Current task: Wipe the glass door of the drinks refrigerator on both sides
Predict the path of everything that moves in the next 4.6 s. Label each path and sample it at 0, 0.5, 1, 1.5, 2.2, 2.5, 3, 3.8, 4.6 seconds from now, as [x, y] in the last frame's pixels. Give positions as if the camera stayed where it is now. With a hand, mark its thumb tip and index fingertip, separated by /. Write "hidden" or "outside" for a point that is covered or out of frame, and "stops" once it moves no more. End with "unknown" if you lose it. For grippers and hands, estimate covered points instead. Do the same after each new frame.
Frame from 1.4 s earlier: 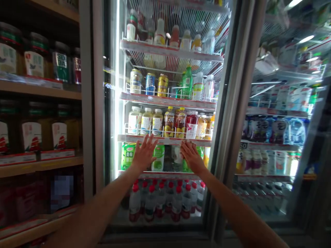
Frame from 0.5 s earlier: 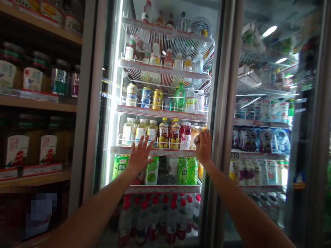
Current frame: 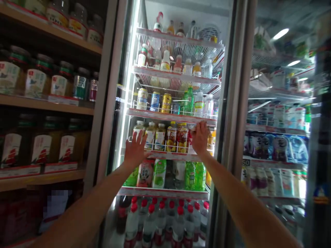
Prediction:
small brown and white patterned cloth: [197, 131] [171, 129] [149, 138] [147, 144] [193, 150] [206, 139] [199, 155] [180, 166] [194, 176]
left hand: [151, 152]/[148, 135] [145, 154]/[145, 136] [132, 153]/[129, 136] [132, 153]/[128, 136] [163, 157]/[163, 137] [165, 164]/[165, 144] [166, 175]/[166, 155] [160, 185]/[165, 165] [157, 188]/[164, 170]
right hand: [192, 135]/[193, 124] [172, 136]/[167, 127] [150, 141]/[143, 136] [148, 149]/[141, 145] [194, 152]/[188, 144] [202, 144]/[203, 133] [196, 164]/[194, 154] [179, 177]/[174, 167] [192, 185]/[188, 175]

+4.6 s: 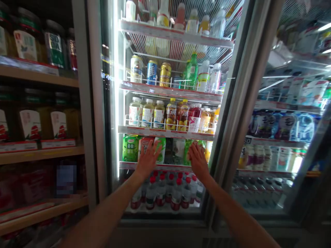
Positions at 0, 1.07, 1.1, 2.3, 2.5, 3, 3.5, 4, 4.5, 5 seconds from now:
small brown and white patterned cloth: [192, 152] [201, 163] [201, 162] [164, 148] [155, 160] [142, 147] [118, 143] [137, 158] [163, 172] [184, 166]
left hand: [156, 162]/[162, 146] [153, 174]/[158, 159] [152, 174]/[158, 159] [137, 165]/[139, 148] [131, 164]/[133, 148] [117, 167]/[119, 150] [104, 169]/[106, 151] [108, 177]/[111, 158] [143, 180]/[145, 161] [163, 177]/[166, 159]
right hand: [190, 160]/[186, 151] [200, 166]/[200, 157] [201, 164]/[201, 154] [164, 156]/[158, 147] [155, 165]/[147, 158] [141, 157]/[134, 149] [114, 152]/[109, 145] [137, 170]/[129, 164] [165, 175]/[157, 168] [186, 169]/[180, 160]

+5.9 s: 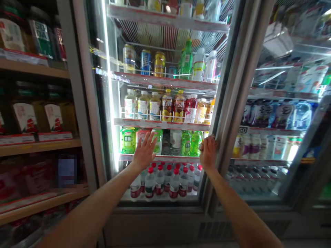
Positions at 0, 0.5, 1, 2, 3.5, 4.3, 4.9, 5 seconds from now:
small brown and white patterned cloth: [205, 144] [197, 126] [196, 120] [196, 114] [161, 100] [122, 92] [141, 118] [150, 117]
left hand: [155, 153]/[157, 137] [144, 140]/[142, 125] [142, 140]/[138, 122] [138, 132]/[137, 117] [126, 131]/[121, 113] [107, 130]/[101, 112] [119, 128]/[115, 109] [124, 127]/[121, 108]
right hand: [203, 147]/[206, 137] [190, 132]/[190, 121] [189, 126]/[191, 114] [191, 118]/[198, 106] [161, 107]/[157, 99] [121, 104]/[112, 96] [145, 122]/[135, 117] [153, 122]/[143, 117]

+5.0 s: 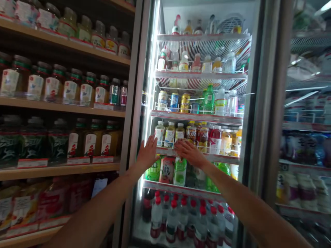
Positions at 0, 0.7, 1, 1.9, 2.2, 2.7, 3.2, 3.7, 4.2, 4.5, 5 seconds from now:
small brown and white patterned cloth: [180, 147] [203, 151] [217, 139] [213, 164] [218, 152] [213, 162] [211, 181] [204, 175] [197, 161] [188, 169] [189, 151]
left hand: [158, 156]/[157, 139] [175, 154]/[174, 137] [178, 155]/[175, 137] [178, 165]/[175, 147] [177, 169]/[174, 151] [175, 169]/[174, 152] [174, 174]/[174, 157] [173, 180]/[173, 163] [170, 187]/[172, 169] [166, 190]/[171, 173] [160, 190]/[165, 174]
right hand: [182, 152]/[174, 147] [207, 153]/[198, 149] [217, 148]/[209, 142] [215, 170]/[207, 165] [212, 165]/[206, 158] [211, 172]/[205, 165] [214, 182]/[206, 174] [207, 183]/[198, 176] [197, 173]/[190, 165] [188, 177]/[181, 170] [186, 165]/[179, 157]

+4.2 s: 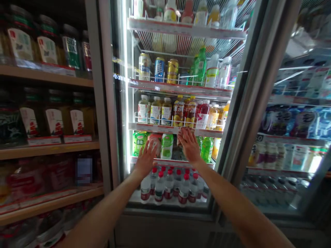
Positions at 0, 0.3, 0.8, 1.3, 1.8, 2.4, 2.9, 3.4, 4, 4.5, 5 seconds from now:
small brown and white patterned cloth: [183, 137] [173, 145] [174, 127] [166, 132] [170, 127] [139, 121] [140, 123] [140, 118] [133, 128] [146, 137] [159, 137]
left hand: [156, 161]/[157, 145] [152, 165]/[156, 149] [146, 165]/[150, 151] [144, 159]/[144, 145] [176, 134]/[175, 124] [151, 127]/[148, 120] [144, 128]/[146, 124] [146, 125]/[145, 118] [144, 137]/[142, 127] [149, 144]/[146, 134] [157, 144]/[158, 135]
right hand: [182, 148]/[176, 141] [173, 152]/[166, 146] [171, 141]/[164, 134] [168, 138]/[161, 130] [180, 138]/[181, 125] [193, 136]/[191, 126] stops

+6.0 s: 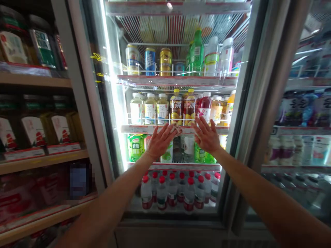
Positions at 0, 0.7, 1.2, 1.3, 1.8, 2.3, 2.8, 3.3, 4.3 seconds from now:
small brown and white patterned cloth: [173, 132] [147, 109] [163, 103] [170, 105] [159, 102] [160, 103] [176, 119] [174, 120] [173, 138]
left hand: [166, 137]/[174, 129] [149, 118]/[148, 106] [157, 112]/[160, 100] [162, 113]/[168, 103] [155, 112]/[158, 100] [156, 114]/[159, 103] [169, 126]/[178, 117] [169, 131]/[180, 123] [165, 147]/[175, 143]
right hand: [195, 134]/[192, 123] [195, 135]/[191, 124] [208, 122]/[210, 107] stops

